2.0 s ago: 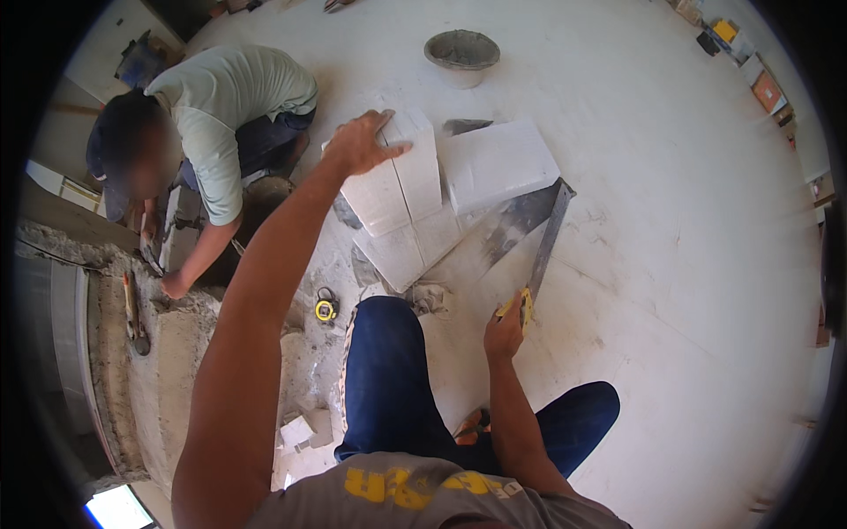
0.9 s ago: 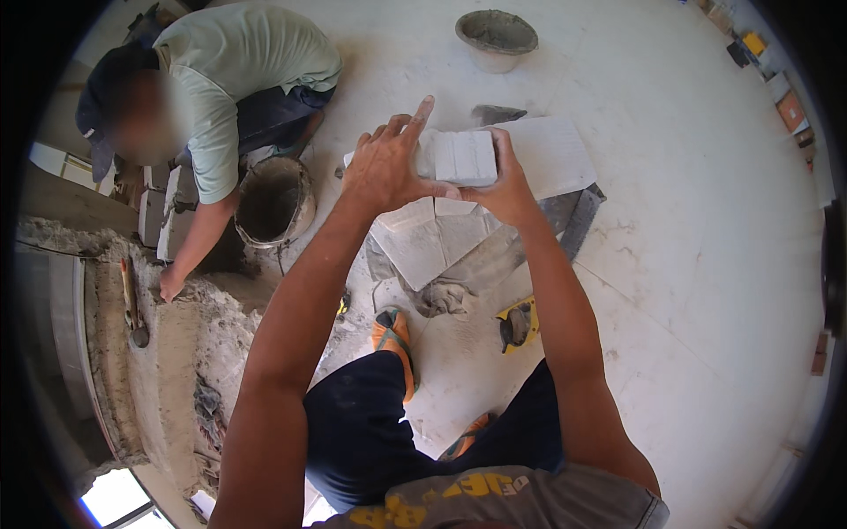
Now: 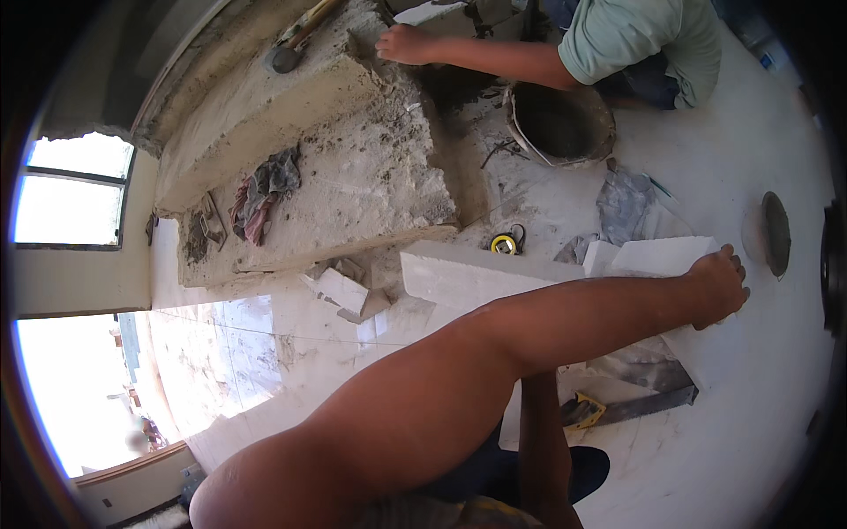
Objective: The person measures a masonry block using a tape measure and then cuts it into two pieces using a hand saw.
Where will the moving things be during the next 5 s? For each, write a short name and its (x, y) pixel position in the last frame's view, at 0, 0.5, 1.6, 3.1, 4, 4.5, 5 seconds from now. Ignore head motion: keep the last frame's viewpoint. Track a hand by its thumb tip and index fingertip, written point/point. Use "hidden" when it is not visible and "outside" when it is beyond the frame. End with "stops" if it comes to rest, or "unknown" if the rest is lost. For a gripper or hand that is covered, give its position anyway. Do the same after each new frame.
hand saw with yellow handle: (630, 407) (630, 407) (630, 407) (645, 413) (633, 332) (630, 332) (634, 339)
white masonry block piece: (483, 278) (417, 295) hidden hidden hidden hidden (411, 296)
white masonry block piece: (664, 259) (662, 258) (676, 257) (618, 283) (651, 274) (649, 275) (659, 291)
left hand: (705, 314)/(733, 291) (702, 314)/(720, 296) (684, 228)/(658, 177) (608, 213)/(599, 214) (644, 202)/(623, 206) (640, 203)/(622, 210) (653, 224)/(638, 215)
right hand: (540, 311)/(542, 294) (462, 280)/(477, 276) (576, 377)/(587, 383) (614, 416)/(615, 414) (587, 415)/(589, 416) (583, 420)/(615, 402) (594, 434)/(612, 417)

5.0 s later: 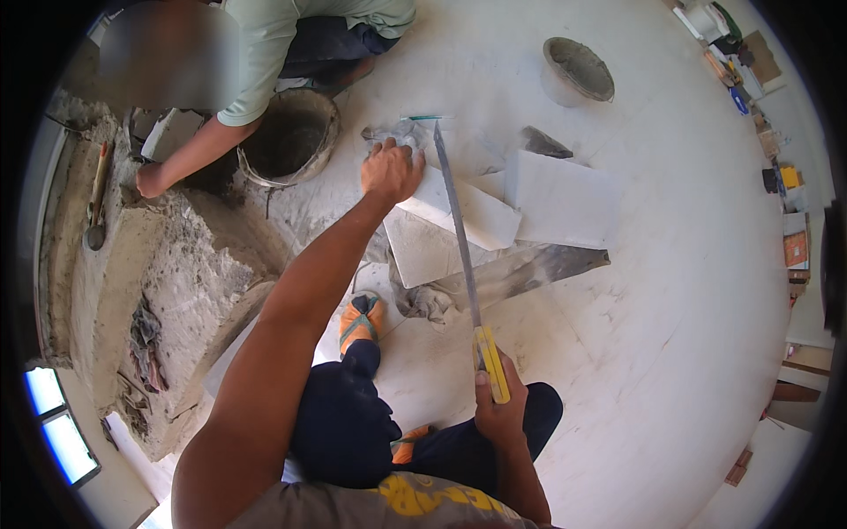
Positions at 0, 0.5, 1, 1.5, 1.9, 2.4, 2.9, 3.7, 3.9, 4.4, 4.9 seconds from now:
hand saw with yellow handle: (466, 262) (453, 227) (457, 243) (453, 252) (449, 212) (452, 208) (455, 204) (458, 292) (451, 195) (451, 194) (451, 201)
left hand: (419, 154)/(406, 157) (422, 157)/(409, 157) (386, 132)/(372, 129) (429, 158)/(417, 152) (432, 165)/(423, 163) stops
right hand: (480, 371)/(491, 343) (457, 323)/(468, 299) (448, 318)/(459, 300) (438, 323)/(458, 299) (442, 308)/(454, 290) (448, 293)/(459, 284) (458, 284)/(464, 278) (461, 386)/(473, 364) (455, 267)/(463, 267) (455, 277)/(465, 269) (459, 275)/(464, 279)

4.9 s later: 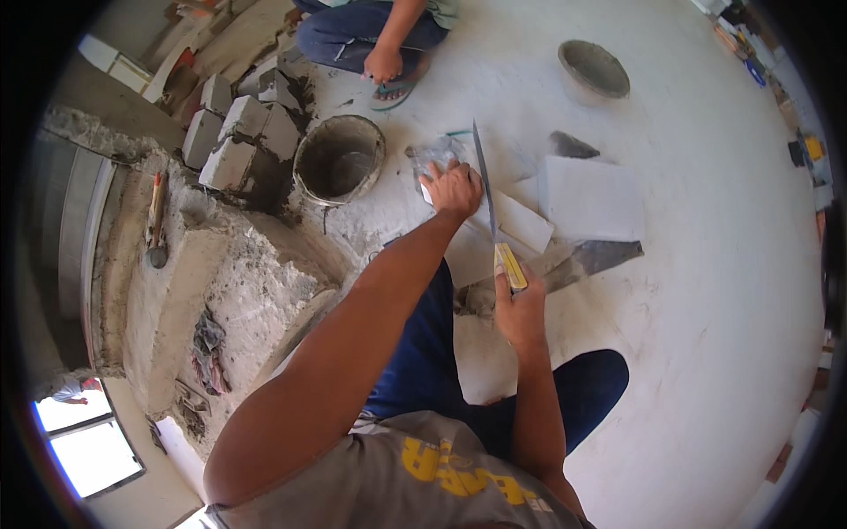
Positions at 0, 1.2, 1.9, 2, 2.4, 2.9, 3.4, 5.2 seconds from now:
hand saw with yellow handle: (490, 209) (497, 267) (497, 268) (496, 269) (498, 274) (496, 260) (496, 261) (560, 271)
right hand: (501, 272)/(506, 276) (506, 360)/(513, 342) (502, 359)/(512, 337) (502, 360)/(511, 338) (508, 363)/(513, 344) (507, 349)/(511, 334) (506, 350)/(510, 334) (538, 358)/(552, 338)

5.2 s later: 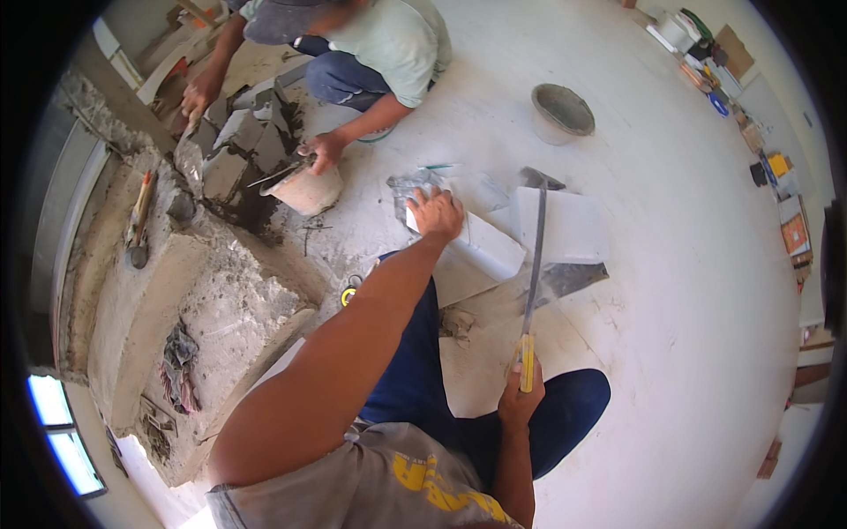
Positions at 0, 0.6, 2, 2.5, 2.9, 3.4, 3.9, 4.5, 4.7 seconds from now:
hand saw with yellow handle: (533, 284) (522, 287) (566, 244) (560, 237) (559, 243) stops
left hand: (454, 201)/(447, 201) (452, 200)/(444, 201) (455, 202)/(446, 202) (450, 253)/(461, 206) (456, 255)/(446, 219) (460, 249)/(441, 222) (471, 259)/(447, 225) (473, 265)/(453, 229) (474, 267)/(455, 228)
right hand: (517, 366)/(529, 347) (509, 363)/(517, 346) (541, 313)/(555, 279) (522, 302)/(537, 273) (519, 300)/(534, 273) (510, 298)/(529, 268) stops

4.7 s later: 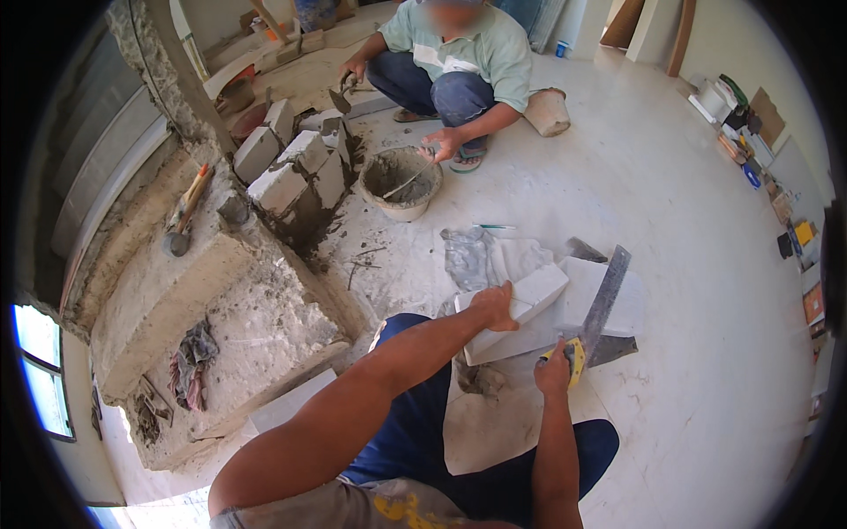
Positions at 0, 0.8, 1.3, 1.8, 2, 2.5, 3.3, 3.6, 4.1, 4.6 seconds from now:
hand saw with yellow handle: (597, 317) (598, 316) (620, 323) (524, 343) (525, 345) (527, 340) (529, 348) (530, 372) (529, 377) (526, 363)
left hand: (517, 329)/(503, 289) (487, 309)/(511, 277) (494, 298)/(513, 252) (505, 272)/(481, 255) (502, 270)/(482, 259) stops
right hand: (540, 362)/(563, 337) (543, 364)/(564, 338) (593, 371)/(619, 355) (504, 421)/(522, 402) (512, 422)/(528, 402) (524, 418)/(534, 398) (530, 427)/(538, 409) (528, 444)/(541, 424) (530, 448)/(538, 430) (531, 436)/(531, 430)

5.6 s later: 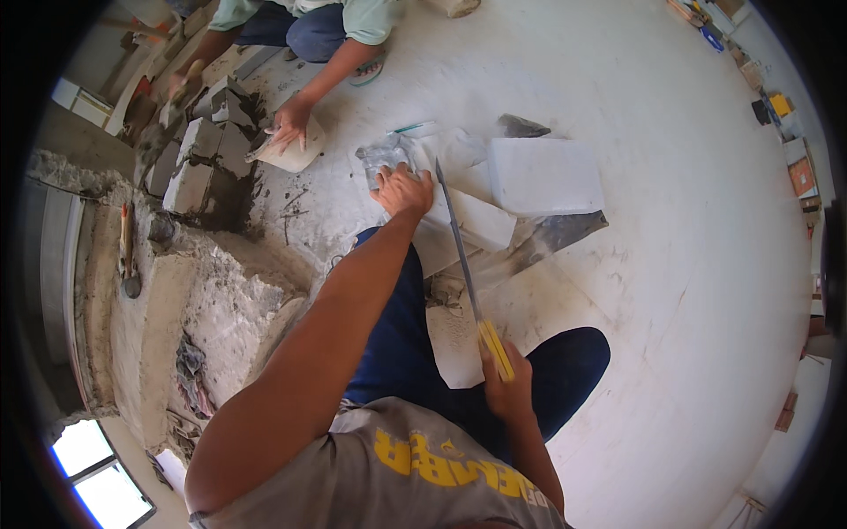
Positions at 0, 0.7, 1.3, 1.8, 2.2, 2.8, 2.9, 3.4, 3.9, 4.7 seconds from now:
hand saw with yellow handle: (467, 271) (460, 240) (454, 213) (455, 217) (463, 247) (456, 215) (457, 236) (456, 231) (456, 232) (460, 238)
right hand: (484, 344)/(487, 337) (479, 315)/(484, 313) (468, 272)/(477, 274) (465, 283)/(474, 284) (478, 322)/(482, 318) (471, 283)/(478, 285) (475, 309)/(480, 307) (473, 299)/(477, 298) (471, 304)/(478, 300) (478, 311)/(483, 305)

